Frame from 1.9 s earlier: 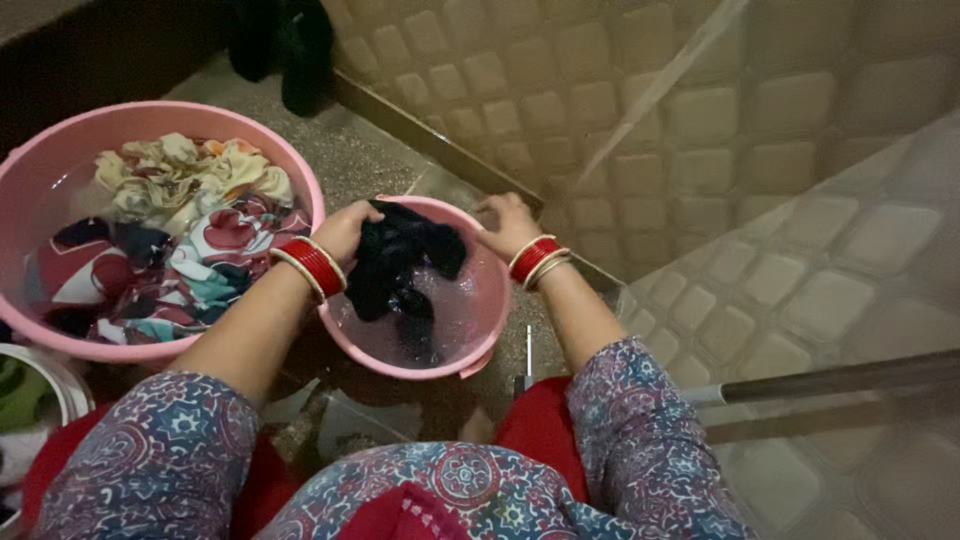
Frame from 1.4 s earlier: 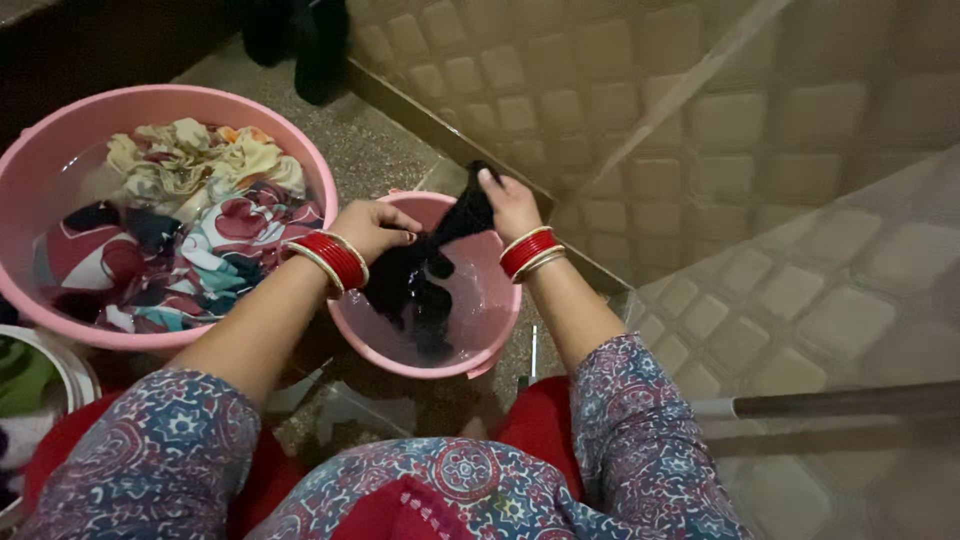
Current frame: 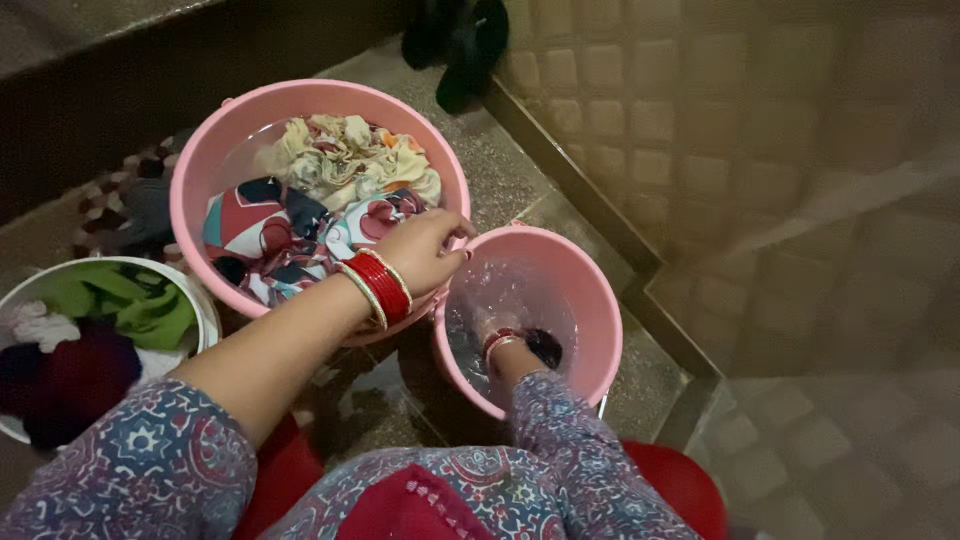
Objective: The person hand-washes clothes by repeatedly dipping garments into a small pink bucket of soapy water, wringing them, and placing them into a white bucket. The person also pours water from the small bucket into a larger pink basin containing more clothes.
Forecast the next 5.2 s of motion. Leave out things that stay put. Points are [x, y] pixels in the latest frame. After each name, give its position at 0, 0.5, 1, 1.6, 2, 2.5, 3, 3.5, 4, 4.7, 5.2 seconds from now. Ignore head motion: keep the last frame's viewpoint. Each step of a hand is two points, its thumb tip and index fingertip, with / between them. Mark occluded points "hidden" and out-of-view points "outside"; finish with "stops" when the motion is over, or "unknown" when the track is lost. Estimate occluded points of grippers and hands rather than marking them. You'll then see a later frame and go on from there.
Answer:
dark navy garment: [537, 348] [528, 279] [557, 280] [576, 285] [558, 276] [537, 293] [531, 312] [533, 300] [550, 293] [558, 310] [548, 305]
left hand: [465, 254]/[467, 233] [495, 317]/[511, 236] [545, 276]/[543, 244] [598, 281]/[585, 245] [599, 284]/[572, 239] [543, 281]/[558, 294] [521, 346]/[522, 321] [519, 342]/[559, 316] [548, 260]/[562, 281] [558, 341]/[559, 300] [532, 319]/[561, 301]
right hand: [474, 342]/[466, 332] [555, 280]/[550, 265] [588, 318]/[588, 278] [551, 286]/[582, 243] [599, 236]/[571, 226] [573, 318]/[584, 257] [535, 326]/[536, 305] [543, 339]/[534, 314] [573, 307]/[596, 278] [574, 298]/[578, 292] [540, 335]/[530, 319]

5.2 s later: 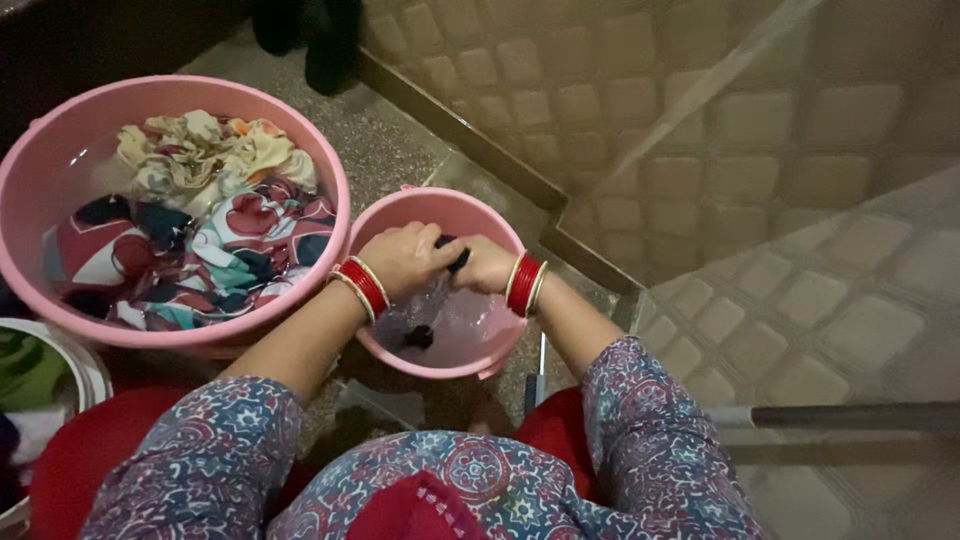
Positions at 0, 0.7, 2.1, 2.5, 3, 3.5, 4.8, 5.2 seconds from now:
dark navy garment: [451, 253] [418, 242] [437, 280] [455, 238] [455, 238] [456, 239] [296, 130] [264, 193]
left hand: [436, 269]/[458, 245] [429, 221]/[439, 238] [417, 268]/[436, 243] [441, 221]/[447, 208] [440, 232]/[432, 209] [446, 225]/[436, 206] [327, 228]/[246, 107] [24, 385]/outside
right hand: [454, 285]/[443, 272] [464, 241]/[446, 206] [431, 313]/[435, 298] [444, 277]/[465, 269] [445, 276]/[459, 272] [448, 275]/[469, 278] [295, 187]/[281, 143] [263, 205]/[242, 173]

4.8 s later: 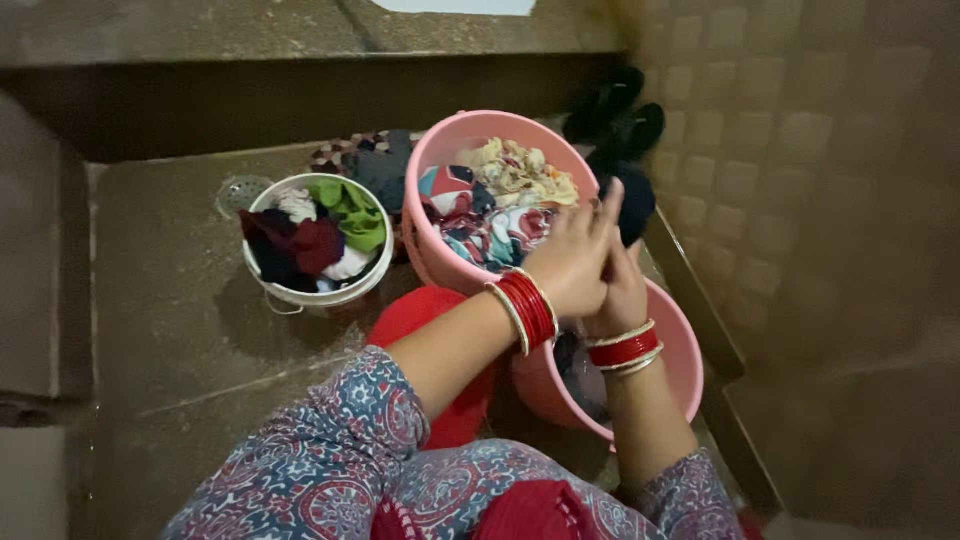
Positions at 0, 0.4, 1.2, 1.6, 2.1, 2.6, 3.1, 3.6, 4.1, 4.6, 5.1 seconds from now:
dark navy garment: [627, 207] [565, 230] [432, 223] [442, 214] [466, 216] [458, 222] [459, 224] [459, 221] [463, 224] [461, 225] [455, 220]
maroon cloth: [310, 243] [310, 243] [310, 243] [310, 243] [310, 243] [341, 239] [361, 197] [310, 193] [308, 197] stops
dark purple cloth with red trim: [267, 237] [267, 237] [267, 237] [256, 237] [247, 213] [228, 192] stops
left hand: [599, 276]/[620, 181] [347, 253]/[324, 197] [335, 276]/[302, 233] [294, 264]/[243, 230] [311, 282]/[299, 252] [352, 279]/[345, 244] [355, 219]/[347, 199] [316, 217]/[312, 228] [328, 238]/[317, 213] [386, 290]/[362, 285] [397, 306]/[366, 264]
right hand: [605, 240]/[602, 208] [564, 237]/[561, 211] [441, 238]/[426, 204] [448, 235]/[432, 205] [468, 233]/[461, 222] [459, 239]/[456, 219] [461, 240]/[455, 215] [459, 240]/[454, 213] [463, 241]/[457, 219] [463, 240]/[458, 219] [452, 239]/[453, 209]

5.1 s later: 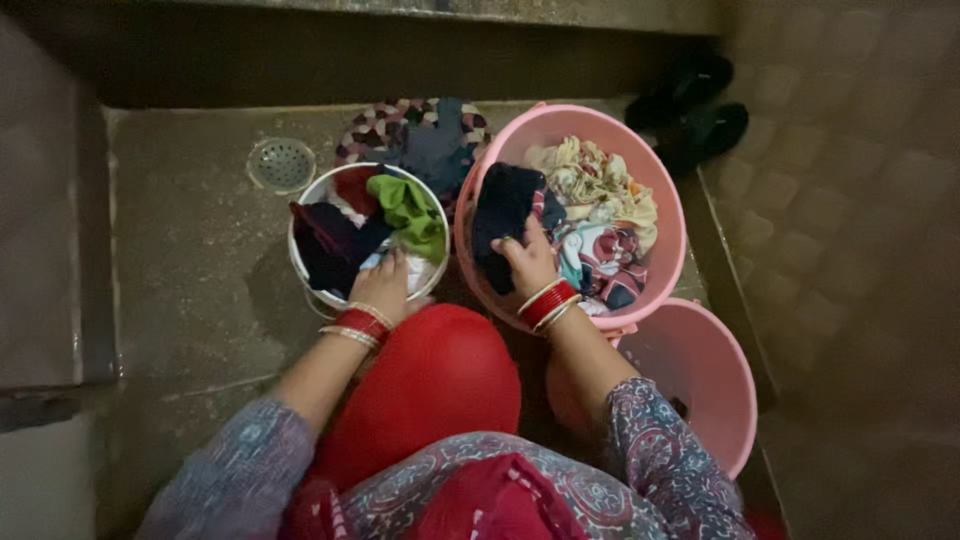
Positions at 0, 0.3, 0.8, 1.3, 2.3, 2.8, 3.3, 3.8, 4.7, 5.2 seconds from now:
dark navy garment: [504, 222] [425, 210] [427, 211] [442, 214] [330, 265] stops
black sock: [678, 407] [678, 407] [678, 407] [678, 407] [678, 407] [678, 407] [602, 403] [620, 377] [779, 416] [604, 400]
dark purple cloth with red trim: [327, 240] [327, 240] [304, 233] [384, 258] [386, 247] hidden hidden hidden hidden hidden
left hand: [428, 301]/[397, 252] [337, 283]/[326, 251] [321, 268]/[303, 252] [397, 309]/[387, 272] [347, 265]/[287, 240] [552, 243]/[544, 212] [608, 330]/[623, 312] [616, 340]/[626, 327] [654, 329]/[650, 321] [564, 362]/[558, 358]
right hand: [498, 242]/[502, 207] [431, 236]/[442, 198] [440, 230]/[430, 197] [453, 231]/[444, 199] [511, 264]/[494, 243] [639, 350]/[648, 338] [560, 374]/[557, 358] [590, 370]/[597, 366] [686, 363]/[694, 358] [572, 374]/[569, 367]

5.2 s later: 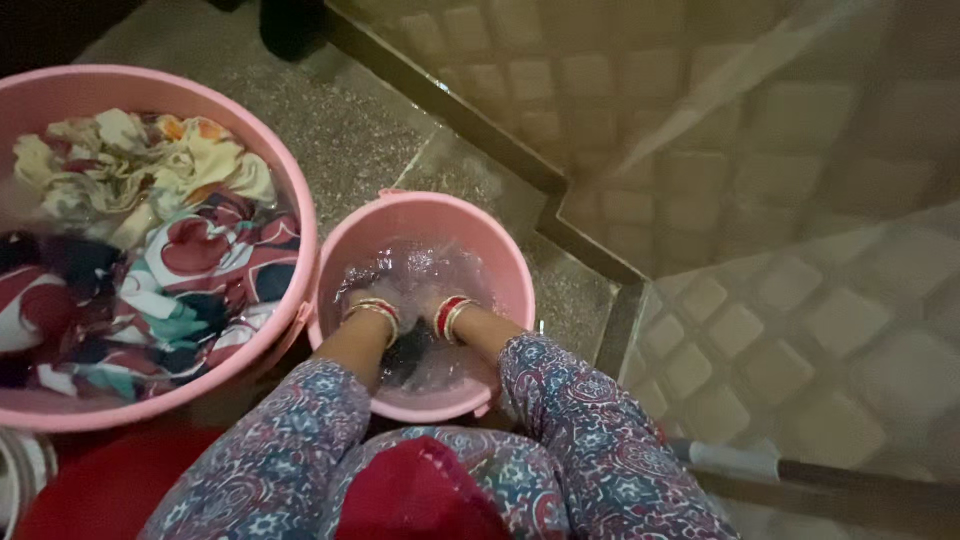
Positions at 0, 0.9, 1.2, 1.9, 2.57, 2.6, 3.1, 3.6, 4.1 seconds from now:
black sock: [405, 351] [435, 308] [480, 253] [471, 268] [429, 275] [431, 281] [429, 328] [447, 357] [313, 269]
left hand: [391, 309]/[387, 309] [451, 244]/[454, 214] [472, 205]/[475, 182] [433, 227]/[454, 229] [437, 314]/[444, 303] [437, 324]/[444, 314] [429, 345]/[427, 285] [434, 334]/[440, 322] [312, 300]/[278, 234]
right hand: [418, 306]/[414, 299] [475, 258]/[477, 201] [430, 291]/[426, 254] [494, 241]/[501, 225] [483, 313]/[451, 273] [475, 320]/[440, 286] [434, 331]/[435, 312] [423, 357]/[428, 350] [359, 302]/[355, 246]

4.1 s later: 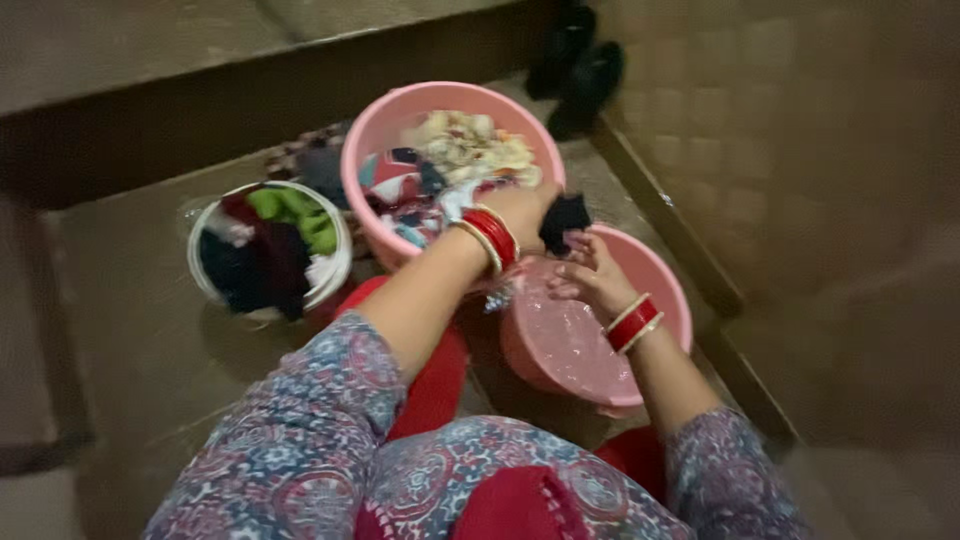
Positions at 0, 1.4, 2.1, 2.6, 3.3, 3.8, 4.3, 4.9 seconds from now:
black sock: [564, 222] [227, 242] [227, 242] [227, 242] [227, 242] [227, 242] hidden hidden
white bucket: [270, 252] [298, 252] [304, 271] [319, 256] [204, 350] [152, 359] stops
small pink bucket: [597, 318] [597, 318] [597, 318] [597, 318] [597, 318] [597, 318] [597, 318] [624, 305]
left hand: [549, 243]/[549, 198] [222, 269]/[214, 258] [234, 290]/[204, 288] [221, 255]/[242, 270] [110, 364]/[124, 398] outside/[1, 396] unknown
right hand: [563, 266]/[570, 235] [505, 254]/[501, 246] [432, 254]/[437, 249] [378, 273]/[377, 256] [266, 328]/[263, 305] [345, 299]/[340, 286] [563, 343]/[567, 331] [606, 371]/[594, 357]

